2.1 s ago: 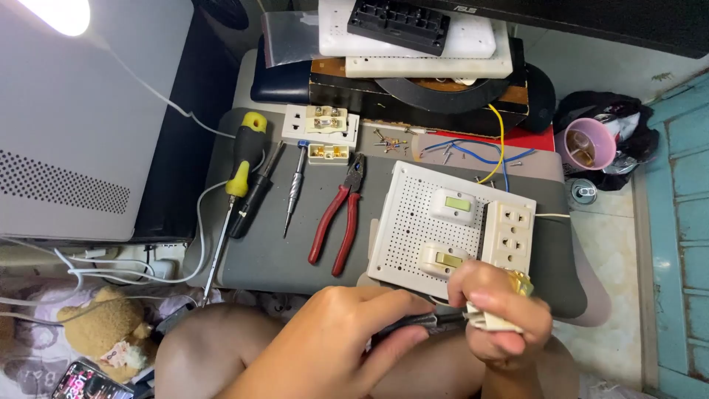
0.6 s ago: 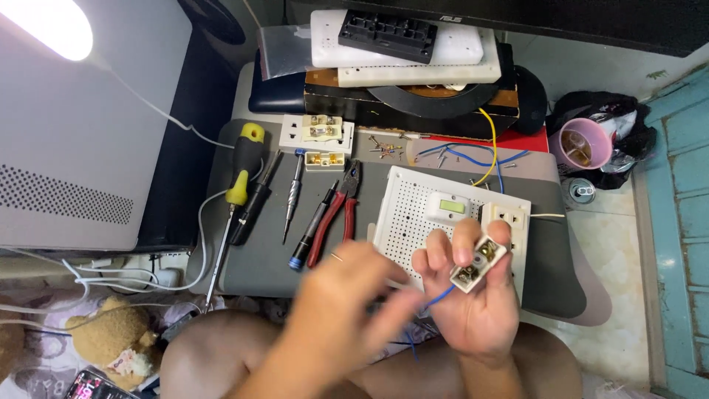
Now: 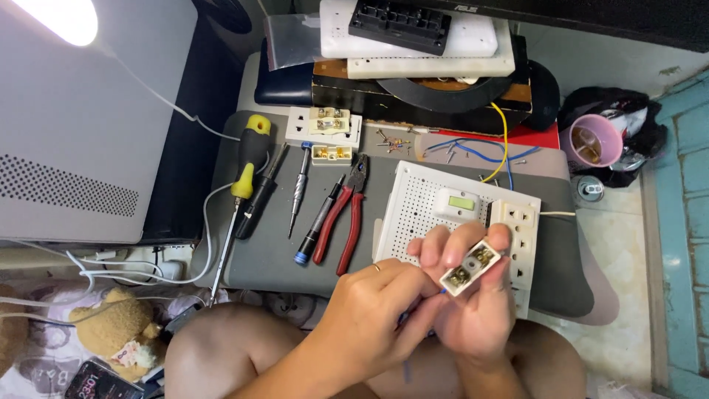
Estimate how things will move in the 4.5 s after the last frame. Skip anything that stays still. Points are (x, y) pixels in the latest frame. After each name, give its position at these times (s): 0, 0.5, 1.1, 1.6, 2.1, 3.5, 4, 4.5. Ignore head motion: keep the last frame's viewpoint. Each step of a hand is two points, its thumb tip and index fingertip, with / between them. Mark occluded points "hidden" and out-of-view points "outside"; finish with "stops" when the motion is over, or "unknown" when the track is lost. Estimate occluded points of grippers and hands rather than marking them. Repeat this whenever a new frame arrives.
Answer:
small white fuse holder: (470, 268) (474, 283) (481, 286) (422, 272) (444, 258) (464, 234) (466, 233) (469, 240)
blue wire piece: hidden hidden hidden (393, 269) (392, 155) (383, 157) (392, 163) (391, 188)
black precision screwdriver with blue cap: (319, 219) (319, 219) (319, 219) (319, 219) (330, 198) (411, 263) (400, 263) (409, 268)
left hand: (440, 298)/(428, 300) (443, 304)/(433, 302) (444, 306)/(429, 304) (387, 258)/(379, 281) (339, 221)/(320, 213) (390, 278)/(387, 268) (387, 278)/(384, 270) (395, 274)/(411, 265)
right hand: (501, 261)/(491, 251) (507, 280)/(496, 274) (509, 282)/(502, 273) (422, 291)/(415, 262) (442, 267)/(427, 253) (475, 242)/(456, 228) (475, 244)/(458, 235) (481, 245)/(467, 251)

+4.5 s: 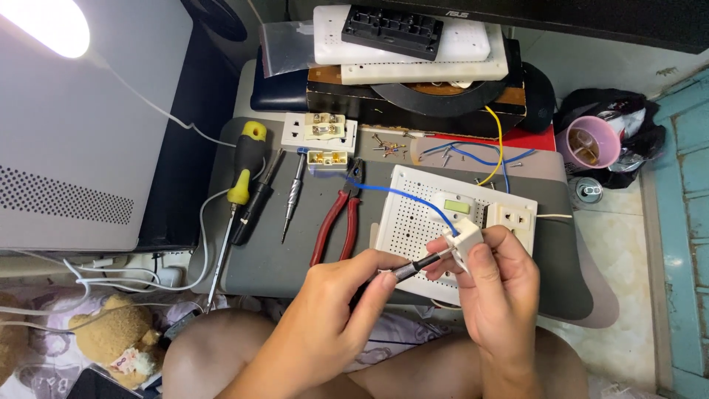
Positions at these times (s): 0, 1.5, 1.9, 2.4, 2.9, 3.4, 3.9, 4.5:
small white fuse holder: (465, 242) (548, 238) (574, 255) (452, 275) (408, 215) (410, 224) stops
blue wire piece: (388, 191) (477, 144) (484, 231) (408, 273) (388, 289) (367, 305) stops
black precision screwdriver with blue cap: (403, 272) hidden (311, 207) (308, 225) stops
blue wire piece: (487, 146) (487, 146) (487, 146) (487, 146) (487, 146) (483, 148) (544, 110) (452, 273)
left hand: (391, 278)/(407, 268) (327, 230)/(333, 214) (284, 245)/(306, 203) (431, 308)/(427, 248) (412, 235)/(381, 240) (343, 204)/(339, 213) (334, 200)/(334, 200) (403, 275)/(403, 220)
right hand: (478, 246)/(464, 253) (540, 234)/(576, 225) (551, 271)/(567, 241) (438, 289)/(441, 265) (526, 188)/(520, 184) (503, 175)/(506, 181) (578, 133)/(577, 133) (473, 278)/(480, 274)

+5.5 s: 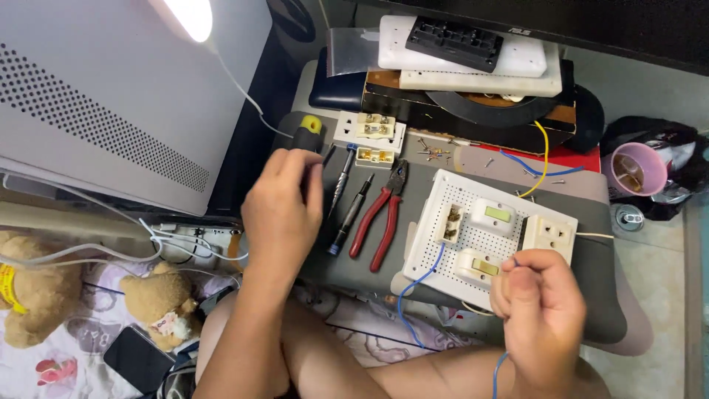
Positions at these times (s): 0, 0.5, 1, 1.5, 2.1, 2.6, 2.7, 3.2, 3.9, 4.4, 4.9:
blue wire piece: (504, 349) (491, 331) (486, 330) (487, 326) (500, 326) (504, 323) (506, 320) (506, 313) (500, 325) stops
red-handled pliers: (384, 205) (384, 205) (384, 205) (388, 199) (397, 169) (395, 188) (418, 215) (448, 245) (455, 269) (452, 269) (436, 270)
left hand: (316, 169)/(316, 165) (293, 170)/(302, 154) (404, 225)/(374, 200) (381, 222)/(364, 214) (377, 199)/(386, 194) (368, 207)/(397, 190) (408, 222)/(419, 217) (446, 249)/(448, 228) (456, 279)/(444, 252) (450, 271)/(432, 256) (435, 265)/(430, 236)
right hand: (520, 271)/(509, 270) (500, 262)/(490, 264) (487, 264)/(479, 265) (488, 267)/(480, 270) (495, 267)/(487, 271) (506, 263)/(488, 263) (501, 266)/(485, 270) (519, 271)/(504, 269) (493, 292)/(487, 273) (490, 293)/(487, 278) (493, 287)/(482, 275)

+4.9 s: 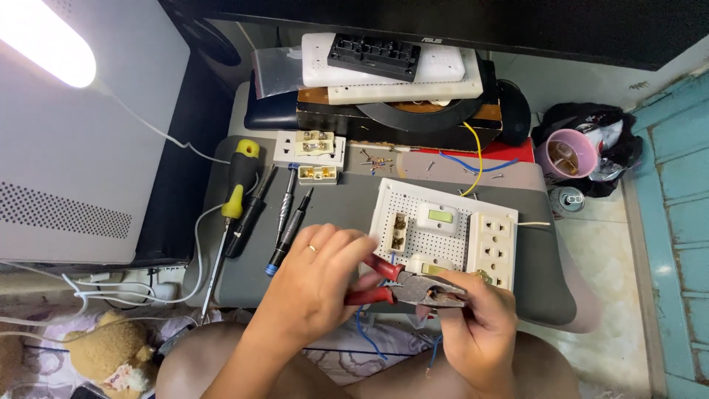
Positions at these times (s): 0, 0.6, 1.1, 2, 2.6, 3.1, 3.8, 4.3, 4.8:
blue wire piece: (439, 337) (435, 342) (437, 352) (419, 370) (443, 331) (452, 295) (450, 219) (432, 152) (457, 211)
red-handled pliers: (385, 283) (378, 289) (381, 298) (317, 261) (365, 258) (354, 231) (337, 193) (316, 171) (311, 197)
left hand: (383, 279)/(375, 250) (382, 298)/(352, 273) (387, 307)/(356, 280) (312, 264)/(323, 254) (356, 239)/(335, 244) (318, 219)/(325, 222) (310, 202)/(320, 198) (309, 186)/(302, 176) (306, 230)/(315, 229)
right hand: (442, 291)/(431, 281) (432, 297)/(426, 283) (438, 306)/(435, 298) (424, 314)/(405, 323) (405, 276)/(408, 251) (395, 229)/(392, 246) (380, 180)/(396, 189) (410, 158)/(403, 162) (475, 121)/(469, 83)

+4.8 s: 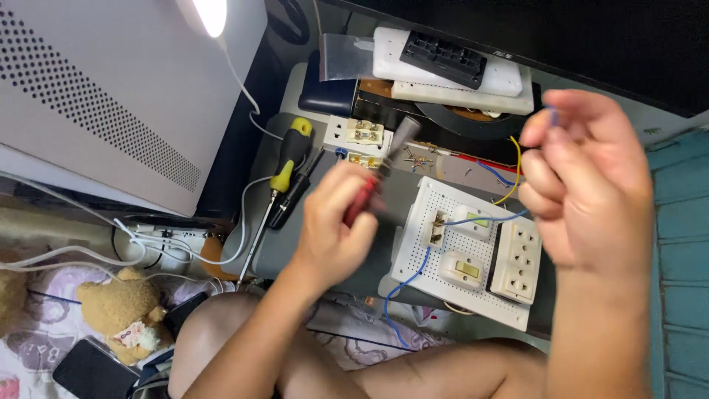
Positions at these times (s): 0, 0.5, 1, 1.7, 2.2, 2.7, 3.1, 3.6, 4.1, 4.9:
blue wire piece: (515, 215) (495, 260) (448, 277) (501, 271) (490, 265) (502, 265) (521, 273) (518, 274) (519, 278) (519, 272)
red-handled pliers: (371, 183) (394, 208) (396, 249) (431, 248) (442, 278) (437, 283) stops
left hand: (361, 214)/(370, 213) (422, 244)/(389, 239) (431, 275)/(397, 273) (433, 254)/(419, 244) (432, 266)/(429, 266) (433, 266)/(431, 268) (431, 270)/(430, 272) (427, 268)/(429, 271) (427, 267)/(426, 272) (431, 276)/(430, 273)
right hand: (547, 135)/(553, 99) (548, 224)/(575, 211) (447, 283)/(438, 255) (506, 281)/(499, 278) (479, 306)/(471, 287) (482, 316)/(468, 298) (485, 321)/(474, 300) (482, 310)/(469, 294) (484, 321)/(472, 294) (483, 318)/(472, 301)

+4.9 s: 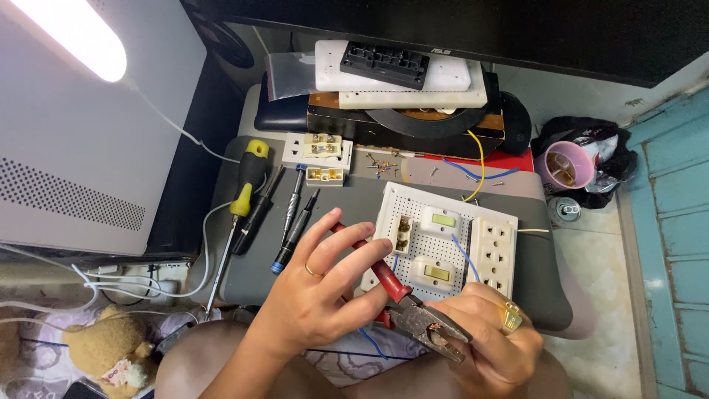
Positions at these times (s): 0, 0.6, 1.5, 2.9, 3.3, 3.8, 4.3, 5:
blue wire piece: (475, 275) (479, 282) (451, 276) hidden (447, 262) (421, 231) (404, 164) hidden
red-handled pliers: (388, 300) (388, 301) (371, 299) (363, 253) (374, 259) (365, 244) (324, 214) (333, 215)
left hand: (382, 290)/(383, 286) (376, 285)/(378, 290) (380, 305)/(369, 272) (371, 250)/(354, 241) (362, 242)/(358, 243) (339, 238)/(340, 247) (320, 213)/(307, 221) (324, 216)/(312, 228)
right hand: (440, 329)/(432, 310) (459, 331)/(428, 304) (441, 308)/(413, 294) (446, 286)/(449, 265) (421, 260)/(419, 252) (409, 235)/(418, 228) (398, 167)/(403, 160) (456, 236)/(441, 239)

